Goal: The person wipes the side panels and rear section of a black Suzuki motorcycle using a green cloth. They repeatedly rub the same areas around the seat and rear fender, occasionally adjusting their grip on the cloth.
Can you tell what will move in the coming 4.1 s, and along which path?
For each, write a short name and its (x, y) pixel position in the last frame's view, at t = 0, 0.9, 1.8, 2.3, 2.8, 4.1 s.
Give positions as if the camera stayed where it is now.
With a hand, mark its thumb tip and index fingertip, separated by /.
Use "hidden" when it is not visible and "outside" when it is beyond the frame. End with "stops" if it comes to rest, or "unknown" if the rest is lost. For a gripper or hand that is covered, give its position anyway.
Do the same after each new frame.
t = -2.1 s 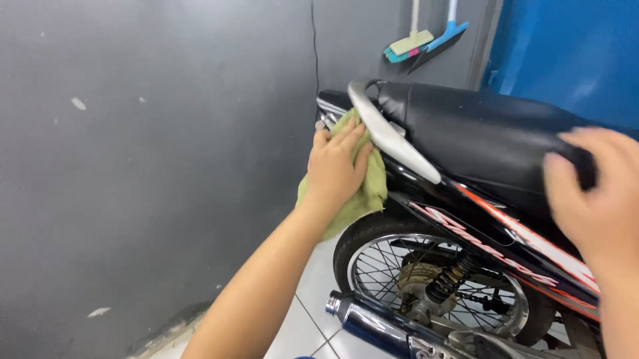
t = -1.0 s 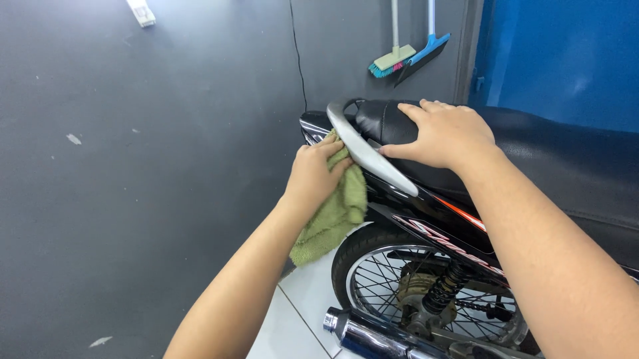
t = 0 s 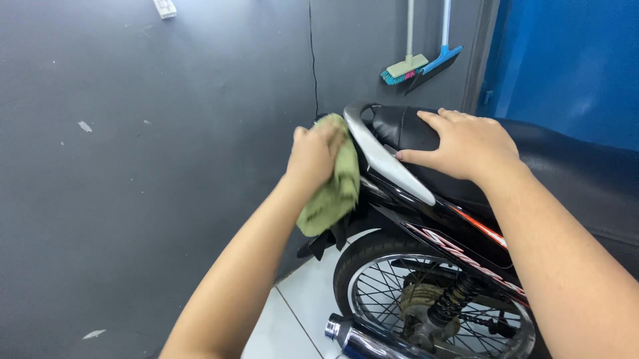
green cloth: (332, 177) (334, 174) (347, 176) (345, 167) (378, 215) (424, 242)
left hand: (337, 140)/(336, 131) (340, 130)/(342, 123) (349, 142)/(341, 129) (336, 130)/(326, 110) (399, 203)/(372, 175) (429, 217)/(396, 196)

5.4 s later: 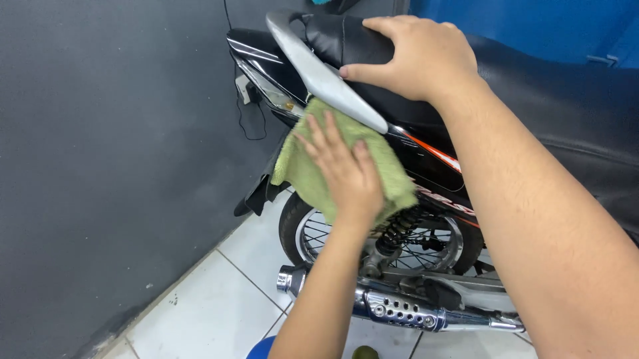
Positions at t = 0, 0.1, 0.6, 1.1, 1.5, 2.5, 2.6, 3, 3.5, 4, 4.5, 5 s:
green cloth: (339, 165) (359, 171) (383, 185) (416, 190) (392, 169) (384, 172) (382, 169) (402, 173) (402, 181) (504, 217) (545, 234) (552, 240)
left hand: (358, 142)/(325, 112) (386, 159)/(356, 127) (371, 166)/(355, 164) (312, 167)/(313, 172) (328, 159)/(322, 152) (361, 134)/(357, 126) (358, 128)/(352, 124) (389, 142)/(383, 138) (388, 168)/(385, 156) (428, 229)/(449, 206) (361, 269)/(351, 254) (363, 293)/(340, 270)
right hand: (341, 72)/(367, 20) (342, 63)/(367, 21) (369, 211)/(378, 167) (403, 185)/(417, 149) (345, 176)/(336, 152) (371, 165)/(392, 127) (368, 164)/(389, 124) (413, 186)/(437, 155) (408, 197)/(411, 153) (419, 215)/(439, 168) (456, 229)/(486, 183) (476, 225)/(508, 201)

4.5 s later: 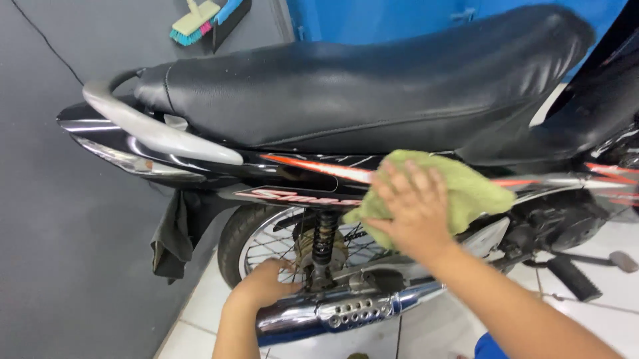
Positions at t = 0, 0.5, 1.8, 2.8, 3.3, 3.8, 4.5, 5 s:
green cloth: (431, 196) (436, 201) (435, 209) (427, 201) (396, 194) (343, 199) (312, 192) (349, 193)
left hand: (301, 285)/(291, 272) (309, 309)/(288, 292) (298, 329)/(296, 287) (301, 337)/(297, 291) (299, 338)/(292, 307) (300, 339)/(297, 311) (295, 332)/(300, 285) (302, 326)/(294, 304)
right hand: (363, 218)/(371, 167) (377, 208)/(391, 178) (390, 209)/(404, 174) (369, 202)/(380, 166) (328, 205)/(350, 158) (281, 206)/(287, 176) (273, 195)/(251, 176) (292, 202)/(295, 171)

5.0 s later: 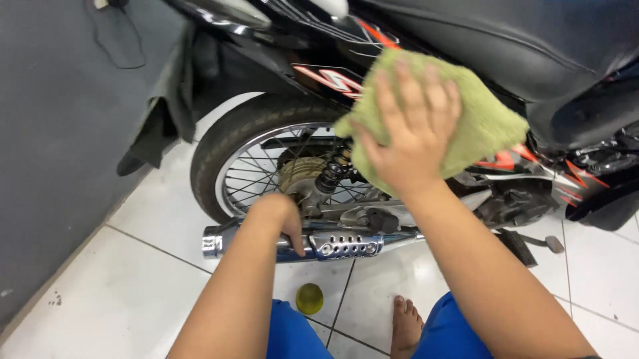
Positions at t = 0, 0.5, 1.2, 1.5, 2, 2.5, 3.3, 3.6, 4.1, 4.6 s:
green cloth: (432, 120) (493, 154) (508, 164) (528, 166) (531, 174) (522, 175) (503, 167) (503, 162) (509, 165) (483, 147)
left hand: (305, 255)/(288, 232) (311, 256)/(289, 220) (312, 256)/(299, 212) (313, 254)/(299, 215) (308, 256)/(295, 218) (298, 251)/(287, 217) (302, 252)/(288, 218) (309, 245)/(286, 216) (304, 255)/(289, 215) (309, 255)/(293, 212)
right hand: (348, 115)/(375, 74) (432, 149)/(442, 134) (443, 170)/(474, 136) (463, 168)/(518, 138) (477, 173)/(545, 138) (542, 154)/(558, 140) (550, 140)/(558, 149) (533, 123)/(554, 122) (505, 140)/(543, 122) (412, 150)/(436, 111)

